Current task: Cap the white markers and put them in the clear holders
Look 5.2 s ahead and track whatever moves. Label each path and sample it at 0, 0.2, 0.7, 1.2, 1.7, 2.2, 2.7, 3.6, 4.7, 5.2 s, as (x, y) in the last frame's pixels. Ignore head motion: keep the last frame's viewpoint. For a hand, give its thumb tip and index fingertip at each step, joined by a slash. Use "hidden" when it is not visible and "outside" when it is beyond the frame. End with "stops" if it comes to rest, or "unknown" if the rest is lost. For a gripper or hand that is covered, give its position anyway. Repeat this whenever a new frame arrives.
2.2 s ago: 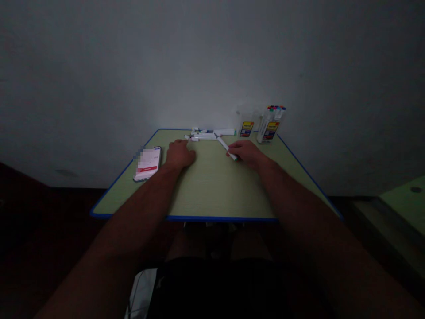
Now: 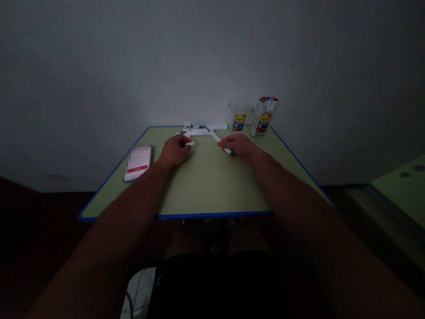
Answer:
left hand: (190, 147)/(190, 144) (192, 147)/(192, 144) (193, 146)/(192, 142) (194, 145)/(192, 143) (192, 145)/(192, 141) (191, 144)/(191, 141) (194, 146)/(194, 143) (198, 149)/(198, 146) (201, 150)/(199, 148) (197, 151)/(196, 148)
right hand: (217, 144)/(220, 147) (217, 144)/(220, 148) (217, 145)/(220, 148) (218, 145)/(220, 148) (218, 145)/(222, 149) (218, 148)/(221, 151) (218, 150)/(221, 152) (218, 151)/(219, 152) (219, 150)/(218, 149) (215, 146)/(215, 139)

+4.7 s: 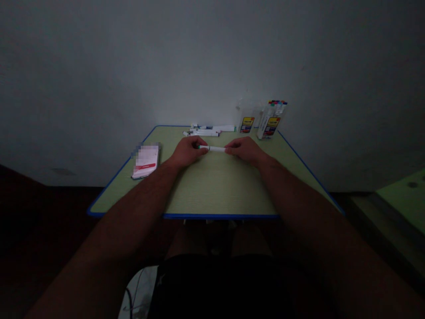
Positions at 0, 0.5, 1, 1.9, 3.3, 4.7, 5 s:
right hand: (225, 151)/(225, 150) (222, 147)/(222, 141) (221, 147)/(220, 140) (228, 150)/(225, 145) stops

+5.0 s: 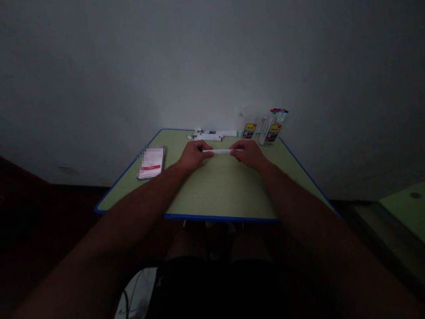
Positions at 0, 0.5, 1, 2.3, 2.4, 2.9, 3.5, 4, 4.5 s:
white marker with green tip: (226, 152) (225, 148) (217, 147) (226, 145) (227, 143) (258, 126) (307, 91) (303, 90) (290, 101)
white cap with green end: (207, 152) (206, 147) (199, 139) (206, 149) (206, 149) (239, 136) (283, 106) (285, 108) hidden
left hand: (214, 154)/(211, 152) (215, 154)/(213, 146) (213, 149)/(212, 144) (211, 152)/(212, 148) (211, 152)/(213, 148) (215, 161)/(216, 157) stops
right hand: (231, 152)/(229, 151) (229, 150)/(231, 149) (226, 153)/(225, 151) (230, 144)/(234, 142) (235, 141)/(238, 139) (271, 117)/(272, 117) (332, 75)/(338, 67) (317, 74)/(321, 66) (297, 88)/(298, 84)

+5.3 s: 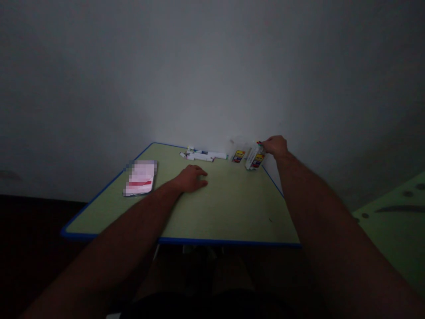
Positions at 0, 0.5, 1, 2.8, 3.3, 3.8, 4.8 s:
left hand: (206, 183)/(207, 176) (206, 183)/(207, 175) (207, 182)/(207, 175) (206, 183)/(207, 175) (206, 182)/(207, 175) (207, 182)/(207, 175) (198, 175)/(193, 171)

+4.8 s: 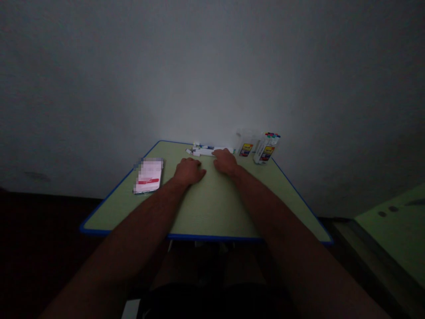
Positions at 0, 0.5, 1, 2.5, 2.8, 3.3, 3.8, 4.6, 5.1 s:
white marker with purple tip: (209, 153) (209, 153) (214, 156) (226, 169) stops
white cap with purple end: (189, 152) (189, 152) (189, 152) (190, 151) (193, 155) (197, 163) (203, 172) (207, 165) (206, 163)
left hand: (205, 170)/(200, 166) (205, 170)/(199, 167) (206, 170)/(200, 166) (185, 158)/(188, 153) (185, 162)/(187, 158) (203, 172)/(200, 173) (200, 177)/(202, 174) (206, 169)/(208, 165) (208, 168)/(206, 163)
right hand: (216, 160)/(212, 154) (216, 160)/(211, 154) (223, 161)/(217, 158) (230, 175)/(227, 172) stops

